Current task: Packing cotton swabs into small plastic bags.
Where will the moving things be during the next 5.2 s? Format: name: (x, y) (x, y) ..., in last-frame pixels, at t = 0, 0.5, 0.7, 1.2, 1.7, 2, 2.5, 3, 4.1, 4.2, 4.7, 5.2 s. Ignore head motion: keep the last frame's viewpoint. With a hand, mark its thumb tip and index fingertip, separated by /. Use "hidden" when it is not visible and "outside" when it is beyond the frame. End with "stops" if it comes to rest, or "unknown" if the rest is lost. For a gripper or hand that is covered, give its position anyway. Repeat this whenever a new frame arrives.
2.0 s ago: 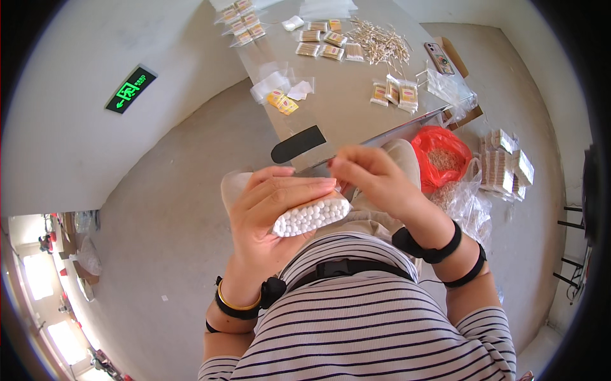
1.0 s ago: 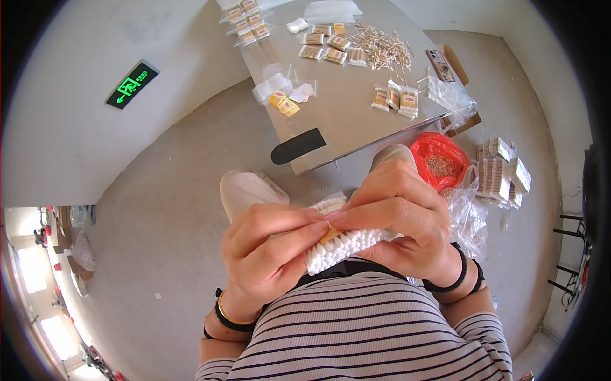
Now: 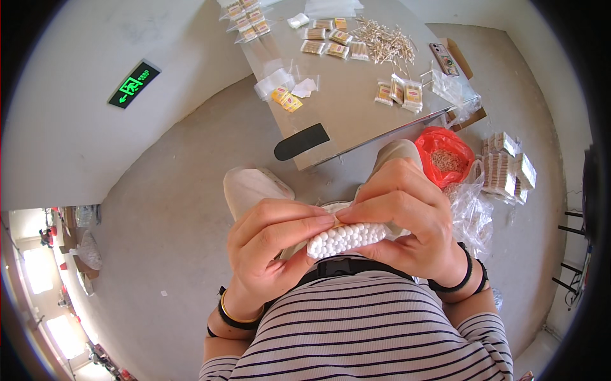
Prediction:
clear bag of cotton swabs with yellow label: (345, 233) (333, 230) (332, 235) (333, 239) (341, 250) (345, 268) (350, 270) (353, 270) (351, 259) stops
left hand: (330, 238)/(325, 219) (331, 246)/(323, 242) (332, 263)/(323, 266) (328, 275)/(328, 286) (338, 273)/(345, 278) (350, 280)/(343, 277) (347, 282)/(346, 277) (342, 276)/(335, 264) (336, 270)/(332, 253) (335, 270)/(330, 252) (341, 275)/(338, 255) (345, 273)/(343, 255)
right hand: (348, 244)/(347, 216) (343, 263)/(343, 245) (354, 267)/(354, 262) (351, 276)/(356, 285) (356, 273)/(359, 286) (351, 295)/(352, 290) (359, 293)/(351, 278) (353, 286)/(353, 261) (367, 263)/(362, 238) (368, 260)/(362, 234) (372, 266)/(361, 247) (376, 267)/(365, 249)

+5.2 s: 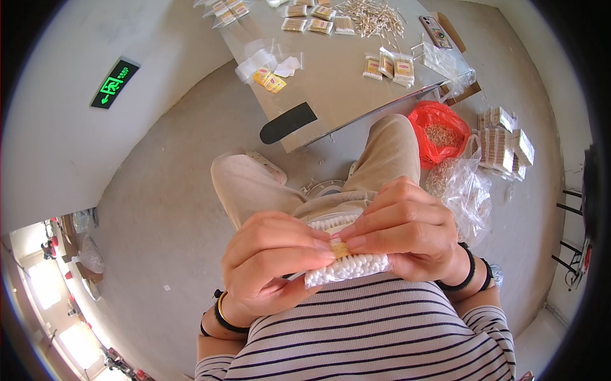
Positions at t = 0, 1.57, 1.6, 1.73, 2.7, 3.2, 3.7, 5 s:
clear bag of cotton swabs with yellow label: (342, 253) (353, 235) (354, 230) (358, 214) (326, 198) (322, 196) (323, 207) (338, 226)
left hand: (335, 268)/(330, 252) (328, 238)/(325, 217) (327, 237)/(325, 216) (324, 233)/(319, 214) (299, 212)/(293, 183) (287, 200)/(283, 173) (300, 204)/(300, 187) (314, 218)/(315, 198)
right hand: (368, 262)/(355, 243) (366, 245)/(360, 222) (364, 242)/(359, 218) (362, 228)/(358, 205) (355, 189)/(340, 161) (367, 190)/(347, 166) (348, 203)/(335, 180) (350, 219)/(341, 204)

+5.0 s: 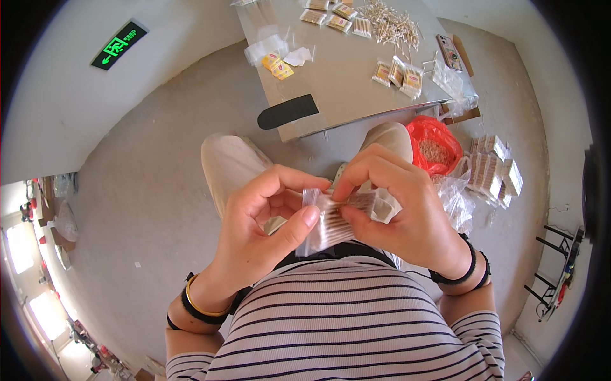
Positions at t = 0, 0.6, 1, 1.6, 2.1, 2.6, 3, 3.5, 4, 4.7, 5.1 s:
clear bag of cotton swabs with yellow label: (339, 219) (341, 241) (331, 231) (332, 245) (333, 250) (331, 256) (333, 261) (334, 264) (332, 259) (339, 249) (340, 251)
left hand: (317, 207)/(319, 187) (317, 219)/(323, 210) (326, 192)/(331, 188) (331, 218)/(328, 214) (326, 243)/(324, 221) (327, 251)/(325, 239) (329, 249)/(333, 244) (333, 258)/(342, 249) (340, 250)/(335, 234) (333, 237)/(329, 224) (334, 243)/(331, 231)
right hand: (351, 214)/(346, 197) (359, 222)/(347, 217) (352, 216)/(344, 207) (351, 231)/(345, 217) (343, 241)/(343, 226) (343, 253)/(342, 234) (345, 257)/(347, 237) (346, 260)/(353, 240) (345, 256)/(350, 229) (355, 242)/(353, 220) (355, 244)/(352, 223)

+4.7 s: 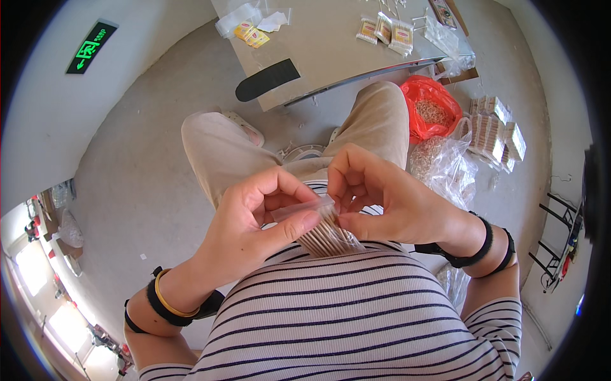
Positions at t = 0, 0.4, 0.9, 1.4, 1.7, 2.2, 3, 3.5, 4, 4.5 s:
clear bag of cotton swabs with yellow label: (323, 231) (324, 233) (321, 217) (317, 230) (316, 231) (320, 228) (304, 174) (292, 154) (304, 158) (292, 170)
left hand: (314, 217)/(311, 201) (316, 224)/(313, 209) (307, 196)/(302, 185) (309, 207)/(315, 197) (312, 210)/(314, 201) (312, 213)/(311, 198) (285, 168)/(282, 138) (265, 168)/(258, 140) (271, 200)/(246, 159) (264, 208)/(247, 175)
right hand: (341, 222)/(337, 195) (341, 224)/(337, 199) (337, 207)/(328, 178) (329, 216)/(325, 192) (330, 224)/(325, 191) (337, 211)/(326, 187) (320, 205)/(312, 172) (331, 170)/(323, 135) (352, 153)/(339, 115) (349, 154)/(326, 124)

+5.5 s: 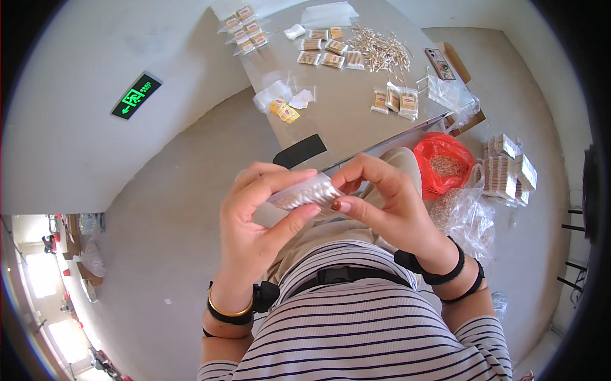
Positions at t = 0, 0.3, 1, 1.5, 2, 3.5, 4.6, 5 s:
clear bag of cotton swabs with yellow label: (307, 195) (319, 208) (329, 224) (323, 188) (340, 226) (345, 238) (331, 231) (322, 228)
left hand: (313, 211)/(303, 169) (322, 220)/(297, 168) (318, 244)/(294, 217) (310, 209)/(263, 161) (353, 237)/(350, 199) (353, 254)/(331, 238) (337, 250)/(309, 239) (330, 244)/(297, 234)
right hand: (337, 210)/(333, 188) (339, 213)/(337, 189) (357, 236)/(336, 212) (336, 213)/(332, 192) (332, 226)/(321, 204) (323, 226)/(312, 216) (318, 234)/(306, 207) (346, 256)/(354, 210)

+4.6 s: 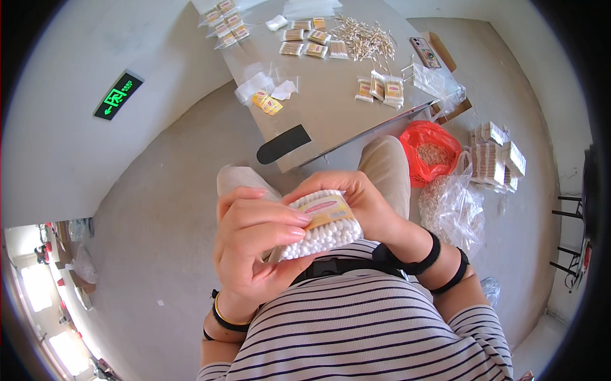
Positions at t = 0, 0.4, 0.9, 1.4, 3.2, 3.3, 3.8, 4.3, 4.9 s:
clear bag of cotton swabs with yellow label: (319, 223) (309, 220) (313, 227) (321, 239) (326, 260) (329, 261) (311, 238) (303, 236) (318, 256)
left hand: (326, 242)/(296, 232) (319, 237)/(283, 227) (317, 249)/(287, 249) (320, 259)/(305, 259) (318, 275)/(324, 278) (320, 273)/(323, 271) (309, 254)/(310, 250) (309, 269)/(308, 261) (323, 268)/(291, 252)
right hand: (306, 226)/(291, 199) (336, 248)/(342, 199) (345, 247)/(347, 235) (339, 275)/(328, 248) (350, 297)/(333, 279) (351, 297)/(336, 279) (333, 261)/(332, 244) (332, 262)/(333, 248) (347, 283)/(335, 248)

